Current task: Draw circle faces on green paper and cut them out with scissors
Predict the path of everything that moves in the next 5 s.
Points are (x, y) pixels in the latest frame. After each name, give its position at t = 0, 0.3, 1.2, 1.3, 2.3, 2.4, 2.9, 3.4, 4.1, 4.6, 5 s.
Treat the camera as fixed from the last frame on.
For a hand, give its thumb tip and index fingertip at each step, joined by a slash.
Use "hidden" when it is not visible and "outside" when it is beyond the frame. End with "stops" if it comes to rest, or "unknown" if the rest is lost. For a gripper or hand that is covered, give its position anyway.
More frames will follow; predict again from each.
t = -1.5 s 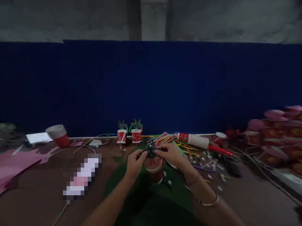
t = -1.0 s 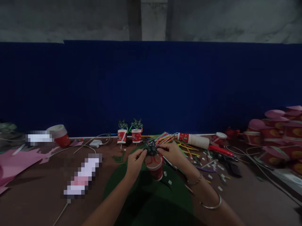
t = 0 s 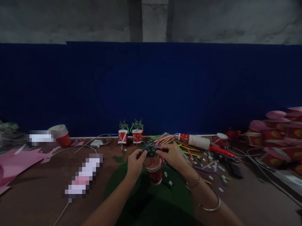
red paper cup with green ribbon bow: (154, 166) (154, 167) (154, 166) (153, 166) (146, 159) (146, 160) (145, 160) (144, 161) (141, 146) (127, 138) (127, 142)
left hand: (148, 151)/(147, 155) (147, 152)/(145, 156) (148, 152)/(146, 156) (147, 151)/(145, 155) (135, 147)/(138, 146) (135, 148)/(139, 147) (138, 148)/(139, 149) (137, 148)/(136, 154) (119, 152)/(121, 147) (120, 153)/(119, 149) (122, 152)/(121, 149)
right hand: (158, 151)/(159, 156) (157, 151)/(159, 156) (157, 151)/(157, 155) (156, 150)/(155, 151) (148, 166)/(148, 152) (148, 168)/(148, 152) (147, 169)/(148, 151) (145, 172)/(147, 154) (139, 154)/(143, 143) (125, 143)/(134, 136) (134, 150)/(137, 145)

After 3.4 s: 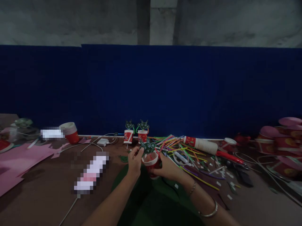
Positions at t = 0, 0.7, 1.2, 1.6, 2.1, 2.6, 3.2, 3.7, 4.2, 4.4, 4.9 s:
red paper cup with green ribbon bow: (151, 161) (148, 146) (133, 138) stops
stack of red paper cups: (201, 145) (201, 145) (201, 145) (201, 145) (201, 145) (200, 144) (198, 140) (194, 134) (167, 153) (167, 152) (198, 143)
plain red paper cup: hidden hidden hidden hidden hidden hidden hidden hidden (157, 159) (157, 162) (152, 155)
left hand: (143, 148)/(143, 153) (126, 151)/(127, 146) (126, 152)/(125, 148) (128, 151)/(127, 148) (138, 151)/(140, 153) (139, 151)/(141, 153) (141, 152)/(142, 153) (150, 156)/(146, 145) (157, 166)/(155, 150) (157, 167)/(155, 151) (156, 161)/(148, 149)
right hand: (152, 172)/(153, 154) (146, 154)/(149, 144) (131, 143)/(139, 136) (139, 150)/(142, 145) (176, 150)/(173, 148) (194, 142)/(193, 139) (196, 143)/(195, 135) (190, 136)/(189, 128) (167, 164)/(155, 150) (171, 160)/(159, 149) (193, 145)/(196, 137)

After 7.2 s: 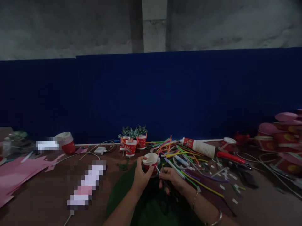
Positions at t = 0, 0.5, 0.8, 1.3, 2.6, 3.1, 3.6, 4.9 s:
black-handled scissors: (165, 183) (166, 187) (167, 188) (168, 189) (168, 189) (170, 192) (169, 188) (171, 195)
left hand: (151, 166)/(147, 159) (151, 166)/(152, 167) (151, 168)/(152, 166) (151, 169)/(153, 168) stops

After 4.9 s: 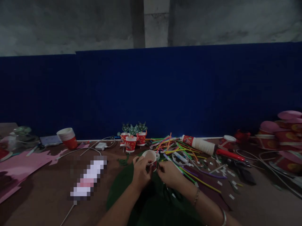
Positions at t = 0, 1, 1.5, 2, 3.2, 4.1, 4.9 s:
plain red paper cup: (151, 159) (152, 159) (152, 159) (152, 158) (153, 158) (145, 159) (156, 163)
black-handled scissors: (168, 190) (168, 179) (168, 186) (167, 177) (172, 166) (157, 189) (157, 189)
long wooden stick: hidden hidden hidden hidden hidden (198, 196) (182, 155)
left hand: (152, 164)/(153, 163) (153, 166)/(155, 165) (153, 167)/(155, 163) (156, 166)/(145, 149) (155, 169)/(148, 152) (151, 159)/(143, 153) (160, 172)/(153, 155)
right hand: (158, 169)/(160, 176) (157, 166)/(160, 173) (158, 168)/(159, 171) (157, 161)/(159, 165) (163, 153)/(165, 158) (174, 165)/(172, 166) (203, 131)/(202, 132)

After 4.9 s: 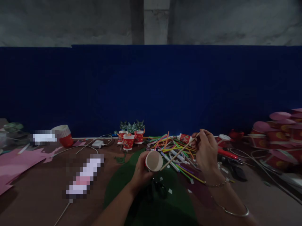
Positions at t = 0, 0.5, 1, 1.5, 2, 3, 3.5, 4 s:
plain red paper cup: (153, 161) (159, 170) (160, 171) (160, 172) (160, 172) (148, 158) (140, 152) (143, 154)
long wooden stick: (179, 153) (178, 153) (177, 154) (178, 153) (179, 153) (152, 170) (151, 167) (155, 163)
left hand: (157, 169)/(151, 153) (161, 178)/(159, 159) (162, 179)/(160, 160) (162, 181)/(161, 161) (163, 180)/(161, 161) (154, 164)/(145, 150) (145, 156)/(138, 149) (147, 157)/(142, 151)
right hand: (199, 130)/(199, 131) (192, 133)/(191, 131) (191, 133)/(190, 131) (190, 133)/(190, 131) (190, 133)/(189, 131) (159, 151)/(159, 148) (156, 184)/(158, 192) (158, 167)/(159, 171)

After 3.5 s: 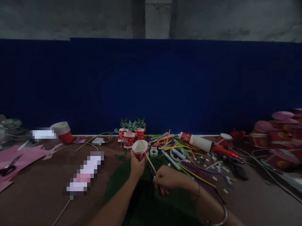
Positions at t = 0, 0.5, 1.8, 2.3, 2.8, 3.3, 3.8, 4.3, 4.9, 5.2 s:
plain red paper cup: (140, 150) (144, 152) (152, 155) (154, 159) (151, 155) (145, 152) (145, 152) (139, 152) stops
long wooden stick: (151, 165) (156, 161) (168, 162) (165, 161) (163, 149) (178, 188) (179, 189) (180, 157) (165, 166) (159, 172)
left hand: (146, 154)/(138, 147) (148, 155)/(143, 149) (155, 162)/(150, 150) (160, 166)/(157, 156) (156, 162)/(151, 152) (151, 158)/(143, 148) (151, 158)/(144, 149) (145, 151)/(138, 147) (147, 154)/(140, 148) (148, 156)/(140, 148)
right hand: (156, 182)/(159, 190) (159, 165)/(160, 169) (170, 163)/(165, 160) (160, 164)/(158, 161) (161, 156)/(160, 155) (156, 170)/(154, 177) (155, 169)/(154, 177) (173, 155)/(165, 156) (160, 166)/(153, 164) (155, 167)/(146, 166)

